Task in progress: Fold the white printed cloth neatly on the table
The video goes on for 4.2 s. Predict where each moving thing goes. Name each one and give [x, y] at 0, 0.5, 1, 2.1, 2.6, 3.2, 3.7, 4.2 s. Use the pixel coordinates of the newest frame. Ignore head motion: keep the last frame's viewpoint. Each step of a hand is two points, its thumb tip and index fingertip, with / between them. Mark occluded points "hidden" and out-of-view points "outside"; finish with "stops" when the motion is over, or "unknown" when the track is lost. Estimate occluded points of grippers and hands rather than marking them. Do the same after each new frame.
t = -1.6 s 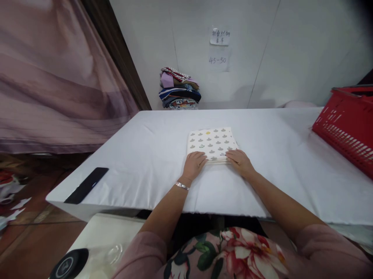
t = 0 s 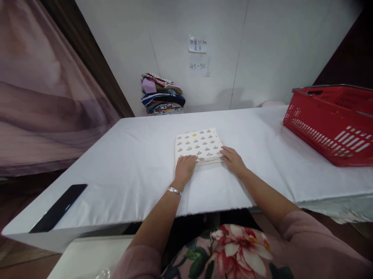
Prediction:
white printed cloth: [199, 146] [199, 146] [200, 146] [199, 146] [199, 146] [199, 147] [198, 148] [203, 159]
left hand: [196, 162]/[199, 158] [196, 161]/[198, 157] [196, 162]/[198, 157] [197, 161]/[198, 158] [197, 163]/[198, 158] [186, 160]/[189, 162] [178, 159]/[173, 154] [194, 178]/[189, 169]
right hand: [224, 156]/[218, 151] [224, 154]/[219, 154] [226, 155]/[223, 151] [227, 155]/[225, 155] [226, 153]/[224, 150] [210, 160]/[208, 152] [202, 151]/[200, 144] [208, 156]/[205, 151]

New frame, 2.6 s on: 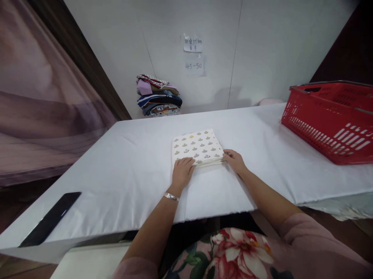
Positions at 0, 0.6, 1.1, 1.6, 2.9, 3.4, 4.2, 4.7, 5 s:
white printed cloth: [196, 148] [196, 150] [195, 150] [201, 162] [204, 162] [206, 160] [211, 149] stops
left hand: [194, 166]/[196, 161] [183, 163]/[186, 165] [175, 162]/[170, 157] [192, 182]/[187, 173] [177, 153]/[171, 150] [181, 152]/[179, 156] [191, 152]/[188, 154] [198, 148]/[195, 143] [198, 148]/[194, 143]
right hand: [224, 154]/[222, 152] [208, 162]/[205, 154] [199, 154]/[197, 146] [206, 158]/[203, 153] [205, 140]/[207, 134] [205, 138]/[209, 130] [198, 148]/[198, 141] [210, 140]/[210, 133] [217, 138]/[221, 133]

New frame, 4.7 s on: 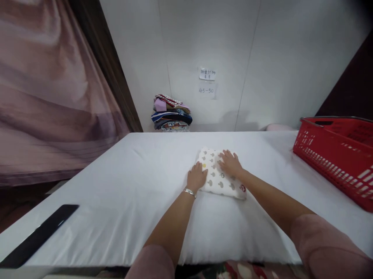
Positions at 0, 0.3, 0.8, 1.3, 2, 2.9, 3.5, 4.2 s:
white printed cloth: [220, 173] [222, 171] [222, 173] [220, 171] [219, 172] [224, 179] [230, 179] [224, 180]
left hand: [206, 171]/[203, 164] [206, 170]/[203, 164] [207, 171]/[203, 164] [206, 171]/[202, 164] [206, 171]/[203, 164] [212, 192]/[208, 192] [206, 167]/[202, 164] [206, 168]/[202, 163]
right hand: [219, 162]/[220, 155] [227, 161]/[230, 156] [218, 160]/[221, 155] [200, 158]/[200, 153] [212, 175]/[212, 168] [248, 179]/[245, 168] [215, 189]/[213, 178] [224, 166]/[225, 160]

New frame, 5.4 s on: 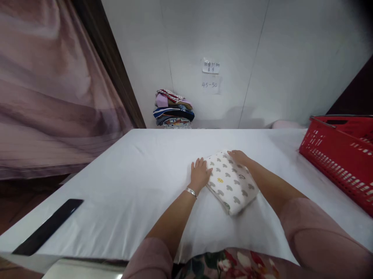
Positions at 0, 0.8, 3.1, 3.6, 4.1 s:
left hand: [210, 169]/[207, 163] [209, 171]/[206, 164] [203, 186]/[198, 182] [199, 186]/[198, 182] [198, 188]/[202, 188]
right hand: [228, 152]/[231, 153] [226, 150]/[227, 153] [247, 176]/[250, 169] [248, 199]/[251, 185] [247, 198]/[250, 185]

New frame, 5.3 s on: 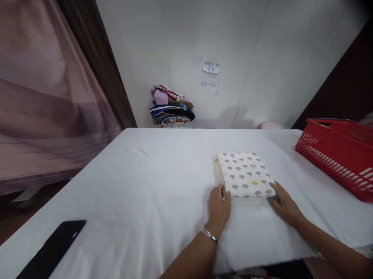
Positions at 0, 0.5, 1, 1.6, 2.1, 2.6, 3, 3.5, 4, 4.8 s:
white printed cloth: [244, 174] [247, 176] [257, 184] stops
left hand: [227, 193]/[225, 188] [230, 191]/[226, 185] [236, 198]/[238, 197] [233, 190]/[235, 190] [237, 189]/[237, 191] [235, 190]/[238, 196] [232, 190]/[233, 191] [235, 187]/[237, 195] [236, 194]/[239, 194] [235, 189]/[238, 193]
right hand: [269, 197]/[269, 183] [270, 192]/[267, 181] [279, 191]/[270, 182] [237, 187]/[238, 187] [241, 185]/[239, 187] [238, 189]/[237, 187] [241, 188]/[238, 187] [241, 189]/[238, 187] [236, 190]/[238, 187] [242, 187]/[239, 185]

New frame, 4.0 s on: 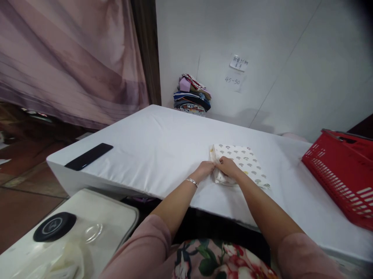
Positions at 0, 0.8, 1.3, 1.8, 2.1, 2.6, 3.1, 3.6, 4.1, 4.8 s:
left hand: [214, 168]/[217, 169] [216, 166]/[217, 169] [216, 167]/[218, 169] [221, 158]/[219, 166] [220, 163]/[217, 167] [222, 155]/[220, 155] [219, 153]/[217, 150] [214, 150]/[211, 146] [218, 148]/[216, 139] [221, 152]/[221, 147]
right hand: [215, 164]/[219, 164] [220, 164]/[219, 162] [219, 165]/[218, 163] [217, 168]/[215, 170] [216, 181]/[213, 168] [218, 180]/[212, 170] [217, 182]/[210, 173] [218, 182]/[209, 173] [214, 181]/[209, 174] [253, 179]/[251, 170]

